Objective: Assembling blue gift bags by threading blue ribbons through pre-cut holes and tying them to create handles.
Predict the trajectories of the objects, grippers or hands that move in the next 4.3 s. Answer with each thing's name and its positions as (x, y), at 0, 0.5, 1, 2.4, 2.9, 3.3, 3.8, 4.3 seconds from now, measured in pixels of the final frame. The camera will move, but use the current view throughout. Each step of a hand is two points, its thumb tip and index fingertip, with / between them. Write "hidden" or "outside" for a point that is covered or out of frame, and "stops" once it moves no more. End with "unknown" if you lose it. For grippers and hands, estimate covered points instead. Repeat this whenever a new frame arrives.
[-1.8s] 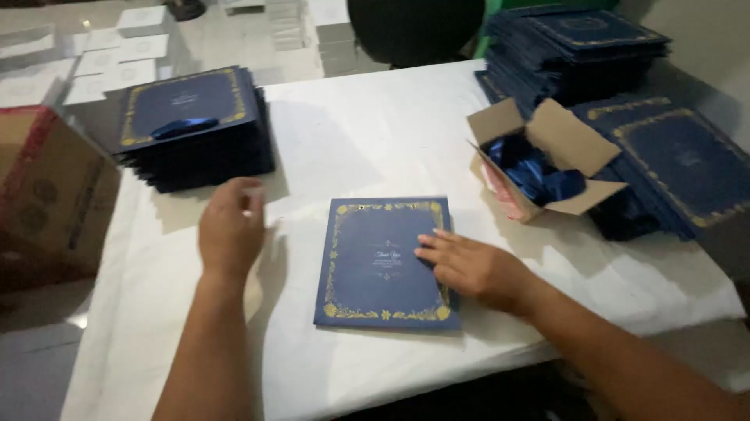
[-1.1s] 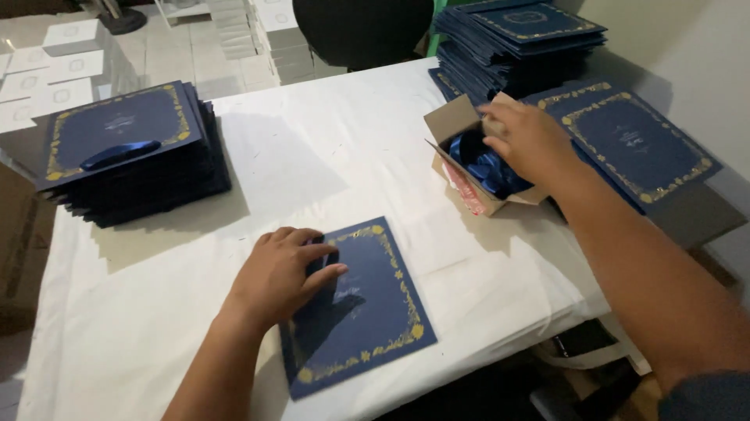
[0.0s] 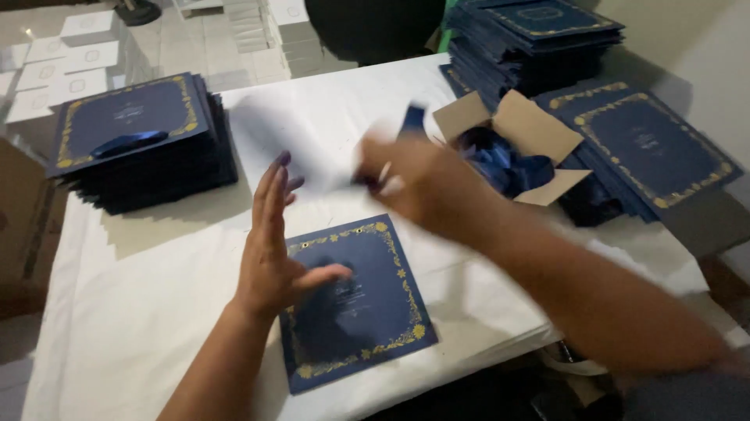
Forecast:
blue satin ribbon: (393, 140) (342, 221) (431, 252) (496, 212) stops
left hand: (345, 271)/(286, 175) (242, 185)/(277, 180) (315, 211)/(330, 206) (338, 223)/(337, 219) (338, 223)/(337, 222) (337, 227)/(340, 218) (339, 230)/(341, 224) (331, 237)/(339, 233)
right hand: (373, 184)/(373, 175) (448, 241)/(453, 244) (546, 259)/(573, 243) (345, 230)/(338, 213) (346, 223)/(342, 222) (349, 226)/(347, 226) (350, 227)/(347, 228) (343, 229)/(341, 231)

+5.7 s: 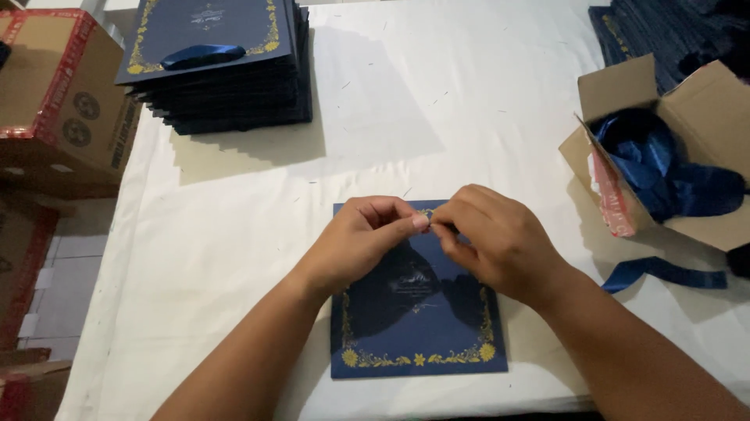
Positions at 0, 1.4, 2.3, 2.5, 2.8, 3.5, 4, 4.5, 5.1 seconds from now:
navy gift bag with gold floral border: (416, 288) (430, 296) (429, 293) (429, 295) (429, 296) (426, 297) (426, 296) (425, 298) (423, 301)
left hand: (424, 217)/(424, 230) (406, 209)/(425, 219) (423, 220)/(425, 215) (425, 220)/(427, 216) (426, 219)/(427, 215) (424, 220)/(423, 217) stops

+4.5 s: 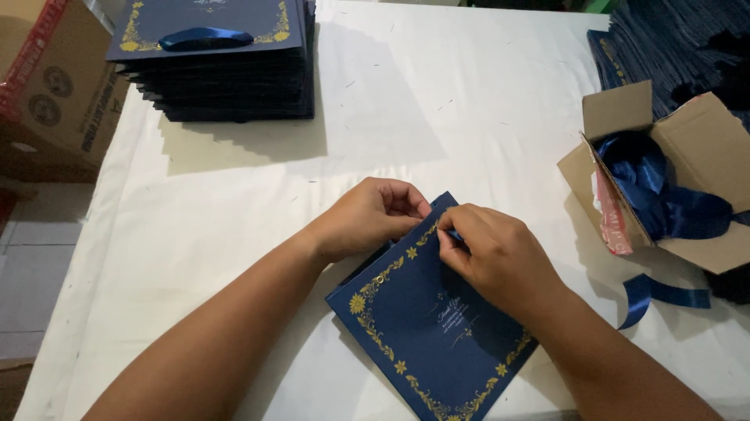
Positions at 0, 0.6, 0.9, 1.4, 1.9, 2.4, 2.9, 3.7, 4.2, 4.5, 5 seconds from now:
navy gift bag with gold floral border: (437, 308) (437, 312) (444, 318) (451, 329) (465, 351) stops
blue satin ribbon: (647, 288) (648, 289) (652, 291) (432, 228) (443, 208) (372, 180) (420, 215) (421, 227) (435, 229) (423, 228) (426, 227)
left hand: (431, 229)/(432, 225) (431, 231)/(432, 226) (421, 228)/(429, 215) (367, 162)/(366, 121) (458, 234)/(443, 227) (308, 103)/(333, 100) (421, 197)/(417, 181) (423, 224)/(416, 187) (419, 228)/(424, 202) (397, 204)/(410, 190) (413, 228)/(425, 213)
right hand: (438, 230)/(444, 230) (434, 233)/(439, 230) (422, 259)/(431, 200) (439, 247)/(454, 204) (454, 206)/(455, 176) (412, 237)/(409, 182) (453, 237)/(453, 167) (424, 237)/(420, 227) (429, 231)/(425, 224) stops

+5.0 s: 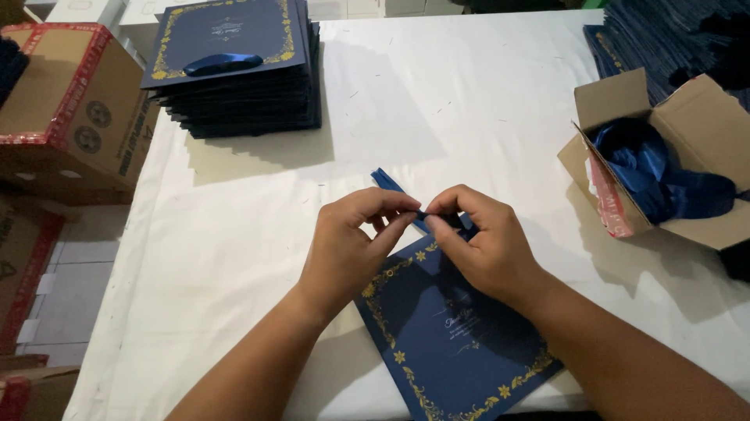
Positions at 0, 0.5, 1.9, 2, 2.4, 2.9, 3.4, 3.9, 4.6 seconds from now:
blue satin ribbon: (422, 215) (420, 217) (415, 215) (416, 215) (413, 216) (418, 219) (417, 220) (466, 220) (464, 220)
left hand: (410, 216)/(419, 201) (409, 223)/(419, 214) (409, 216)/(421, 210) (411, 220)/(419, 218) (408, 222)/(414, 230) (403, 217)/(408, 230) (382, 272)/(376, 270) (403, 265)/(404, 266) (408, 266)/(410, 266)
right hand: (431, 217)/(424, 218) (432, 216)/(422, 218) (425, 217)/(420, 224) (425, 215)/(422, 224) (420, 220)/(418, 220) (421, 226)/(424, 225) (413, 253)/(423, 258) (419, 262)/(429, 266) (420, 265)/(427, 269)

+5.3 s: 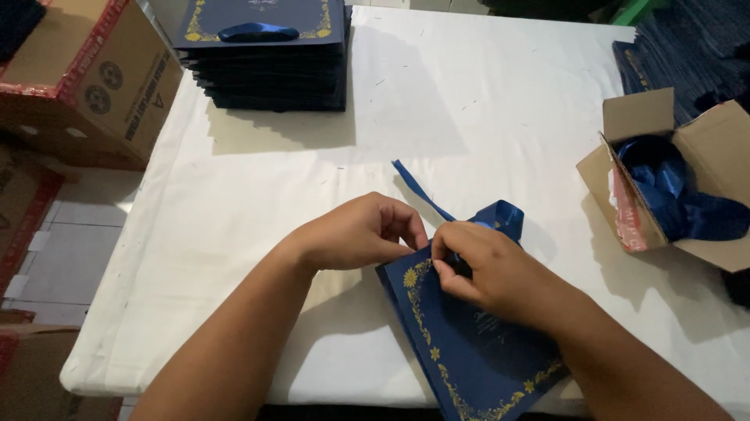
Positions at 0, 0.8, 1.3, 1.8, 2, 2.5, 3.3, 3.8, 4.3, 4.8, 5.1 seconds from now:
navy gift bag with gold floral border: (478, 323) (475, 327) (474, 326) (402, 336) (389, 328) (408, 342) (408, 342) (409, 319) (422, 349) (436, 348) (426, 343)
blue satin ribbon: (486, 218) (485, 218) (485, 213) (423, 251) (415, 246) (429, 256) (456, 280) (438, 239) (437, 251) (422, 248) (422, 244)
left hand: (420, 260)/(430, 258) (419, 264)/(423, 258) (406, 257)/(410, 241) (363, 185)/(355, 170) (367, 180)/(366, 167) (388, 212)/(355, 222) (425, 246)/(426, 240) (388, 220)/(391, 217) (417, 236)/(396, 239) (401, 214)/(399, 211) (401, 203)/(399, 204)
right hand: (434, 262)/(438, 264) (428, 267)/(436, 270) (424, 301)/(428, 250) (414, 298)/(413, 210) (411, 284)/(400, 218) (441, 231)/(451, 231) (435, 215)/(428, 207) (496, 262)/(497, 257) (452, 231)/(465, 230) (443, 221)/(456, 212) (446, 218)/(446, 222)

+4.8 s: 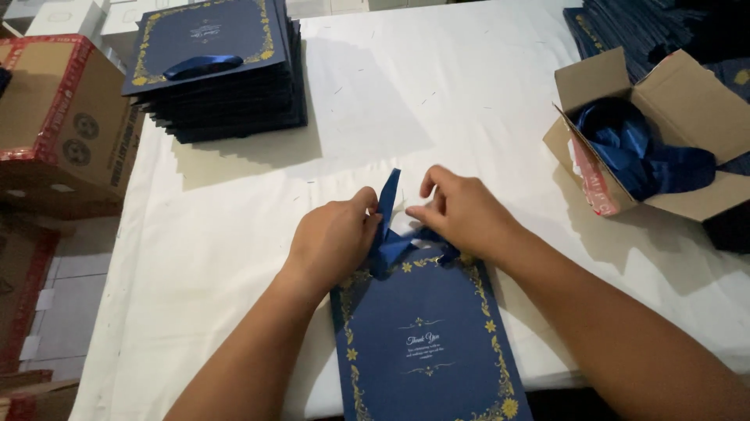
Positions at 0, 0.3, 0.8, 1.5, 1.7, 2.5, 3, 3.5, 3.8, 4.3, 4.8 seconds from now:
navy gift bag with gold floral border: (423, 343) (414, 339) (407, 342) (407, 333) (403, 332) (413, 327) (429, 317) stops
left hand: (371, 217)/(371, 214) (370, 205)/(369, 206) (367, 202)/(361, 205) (359, 190)/(355, 193) (353, 187)/(352, 189) (370, 217)/(352, 223) (361, 191)/(354, 194) (361, 166)/(342, 168) (363, 158)/(356, 158) (360, 148)/(358, 138) (359, 160)/(364, 150)
right hand: (415, 216)/(427, 205) (418, 213)/(420, 217) (388, 243)/(407, 224) (405, 196)/(406, 195) (402, 194)/(405, 193) (415, 212)/(421, 215) (416, 181)/(417, 185) (419, 154)/(427, 159) (392, 178)/(407, 175) (390, 151)/(389, 129) (379, 167)/(380, 158)

